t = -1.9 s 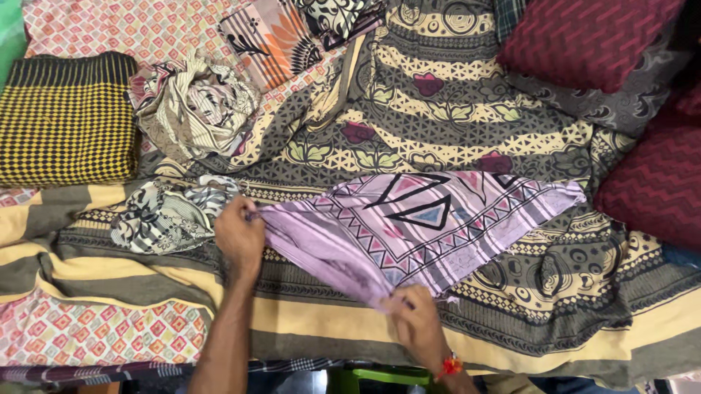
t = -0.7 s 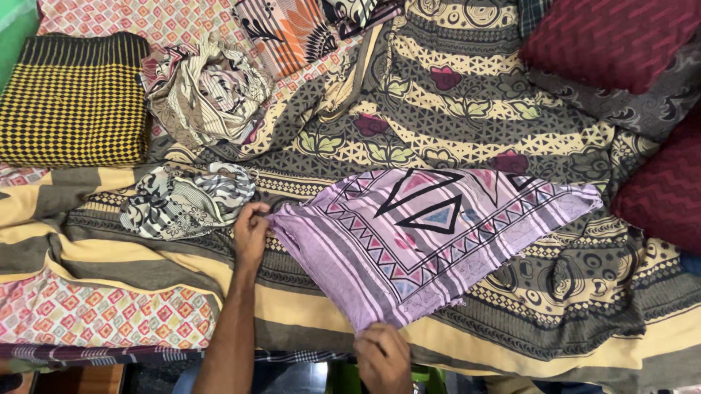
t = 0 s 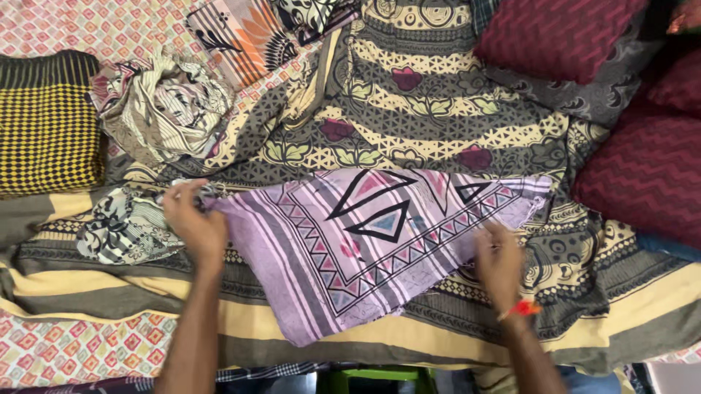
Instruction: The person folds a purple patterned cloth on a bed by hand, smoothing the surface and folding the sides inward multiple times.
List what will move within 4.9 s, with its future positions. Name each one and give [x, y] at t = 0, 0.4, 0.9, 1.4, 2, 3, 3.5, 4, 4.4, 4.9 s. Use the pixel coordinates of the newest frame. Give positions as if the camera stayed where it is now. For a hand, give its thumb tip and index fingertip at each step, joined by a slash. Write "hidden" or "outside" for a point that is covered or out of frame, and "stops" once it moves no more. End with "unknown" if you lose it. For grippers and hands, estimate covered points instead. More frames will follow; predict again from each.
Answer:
purple patterned cloth: [378, 228] [383, 230] [383, 222] [403, 208] [423, 251] [409, 183] [411, 186] [388, 238] [380, 240] [378, 241]
left hand: [212, 217]/[207, 194] [357, 346]/[344, 315] [394, 296]/[392, 280] [323, 286]/[326, 278] [178, 195]/[177, 177] [286, 246]/[288, 225] [278, 241]/[276, 239] [266, 279]/[251, 257] [372, 238]/[366, 224] [371, 234]/[363, 222]
right hand: [479, 239]/[487, 233] [532, 204]/[551, 191] [566, 162]/[566, 151] [606, 170]/[603, 165] [698, 156]/[687, 154] [567, 255]/[560, 252] [562, 247]/[568, 247] [519, 270]/[524, 263] [418, 253]/[418, 249] [422, 238]/[422, 219]

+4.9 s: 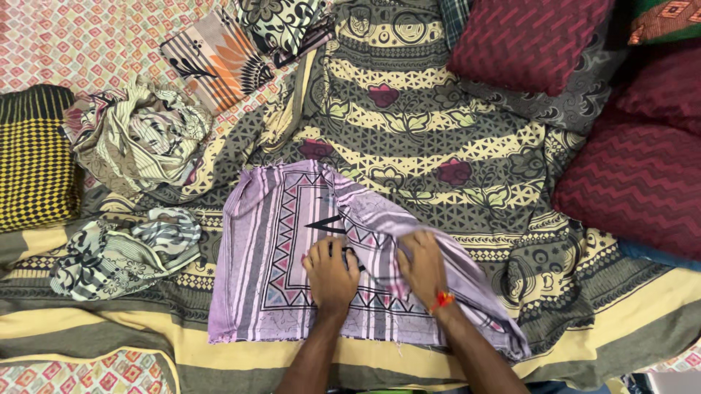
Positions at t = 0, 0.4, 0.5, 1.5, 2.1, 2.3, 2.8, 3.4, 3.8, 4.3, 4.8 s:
left hand: [349, 252]/[341, 240] [364, 251]/[352, 221] [370, 254]/[355, 220] [357, 247]/[351, 244] [355, 238]/[353, 217] [354, 238]/[354, 231] [354, 240]/[356, 218] [345, 231]/[346, 228] [346, 233]/[346, 216] [344, 232]/[348, 222] [360, 265]/[351, 259]
right hand: [401, 253]/[401, 234] [393, 258]/[385, 227] [390, 258]/[385, 230] [395, 225]/[403, 211] [369, 253]/[376, 226] [367, 250]/[374, 231] [366, 248]/[371, 237] [399, 207]/[405, 201] [375, 253]/[380, 248] [363, 279]/[387, 234] [365, 277]/[367, 259]

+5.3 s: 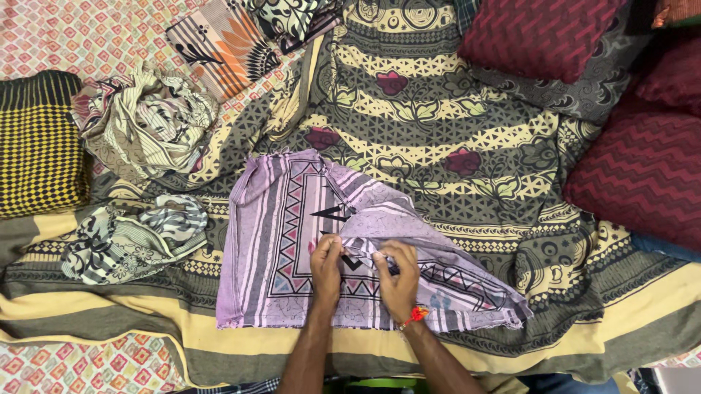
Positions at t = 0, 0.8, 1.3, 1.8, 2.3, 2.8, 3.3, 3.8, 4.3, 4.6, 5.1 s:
purple patterned cloth: [361, 247] [362, 249] [359, 250] [359, 252] [357, 248] [367, 249] [384, 242] [386, 243] [392, 240] [389, 195] [404, 146]
left hand: [338, 240]/[345, 249] [340, 238]/[347, 241] [372, 257]/[346, 226] [364, 256]/[343, 225] [360, 251]/[355, 243] [366, 250]/[340, 223] [368, 246]/[365, 241] [326, 291]/[316, 281] [251, 305]/[240, 296] [206, 183]/[208, 177] [194, 220]/[197, 212]
right hand: [376, 255]/[378, 251] [375, 257]/[377, 244] [379, 226]/[377, 224] [378, 225]/[368, 209] [381, 260]/[371, 242] [470, 168]/[463, 160] [466, 198]/[473, 183] [520, 293]/[530, 283] [572, 290]/[581, 284] [594, 176]/[596, 168] [657, 197]/[682, 188]

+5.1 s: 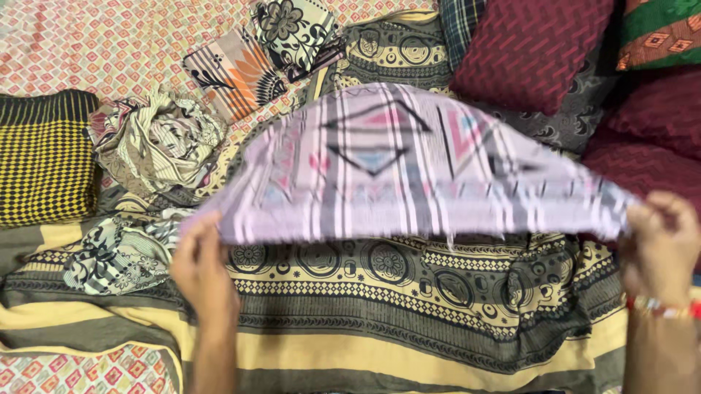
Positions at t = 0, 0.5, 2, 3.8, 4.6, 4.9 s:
purple patterned cloth: [403, 164] [400, 247] [420, 250] [406, 244] [405, 249] [408, 244]
left hand: [212, 227]/[215, 219] [275, 324]/[255, 310] [280, 173]/[282, 168] [283, 310]/[263, 318] [275, 328]/[260, 322] [262, 307]/[249, 301]
right hand: [630, 214]/[650, 206] [563, 302]/[570, 297] [276, 204]/[280, 200] [284, 206]/[271, 184] [536, 289]/[565, 277] [565, 295]/[567, 282]

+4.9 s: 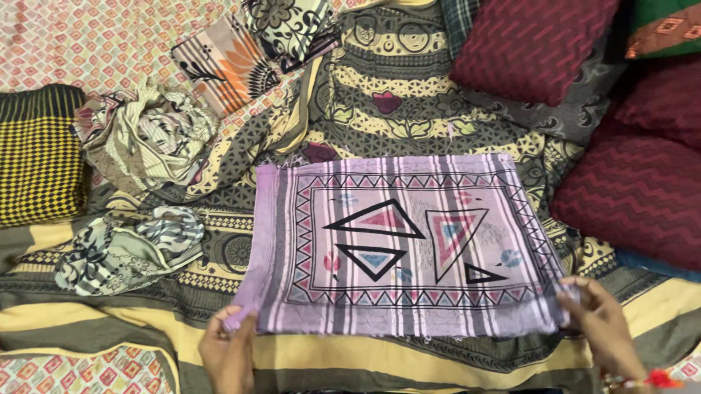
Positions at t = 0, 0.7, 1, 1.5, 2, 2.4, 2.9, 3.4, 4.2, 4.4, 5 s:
purple patterned cloth: [403, 246] [408, 34] [392, 152] [383, 211] [387, 225] stops
left hand: [252, 315]/[238, 310] [150, 17]/[93, 1] [221, 223]/[193, 217] [249, 287]/[227, 280] [259, 302]/[236, 289] [322, 279]/[310, 253] [353, 262]/[357, 230] [318, 165]/[304, 139] [314, 188]/[300, 165] [375, 259]/[367, 233] [264, 305]/[243, 288]
right hand: [561, 298]/[563, 284] [689, 75]/outside [585, 229]/[593, 229] [544, 286]/[546, 279] [474, 292]/[485, 265] [350, 295]/[358, 265] [440, 257]/[451, 227] [479, 159]/[493, 140] [474, 170]/[486, 157] [368, 263]/[364, 251] [383, 249]/[384, 229]

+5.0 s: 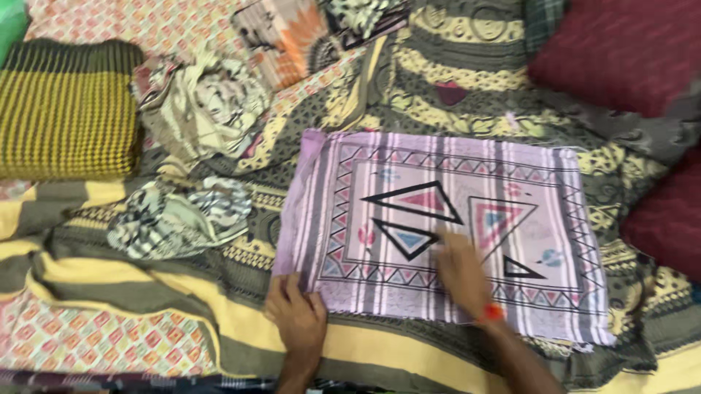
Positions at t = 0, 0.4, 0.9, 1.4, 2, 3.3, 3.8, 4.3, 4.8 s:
left hand: [312, 291]/[294, 271] [306, 301]/[286, 288] [300, 305]/[300, 296] [322, 278]/[303, 251] [323, 286]/[304, 253] [305, 289]/[299, 288] [308, 286]/[305, 264] [356, 259]/[348, 237] [367, 209]/[353, 180]
right hand: [438, 252]/[442, 232] [306, 169]/[328, 154] [318, 180]/[332, 171] [297, 257]/[279, 241] [314, 259]/[304, 232] [315, 175]/[307, 155] [396, 277]/[398, 248] [454, 262]/[471, 231] [558, 195]/[591, 179]

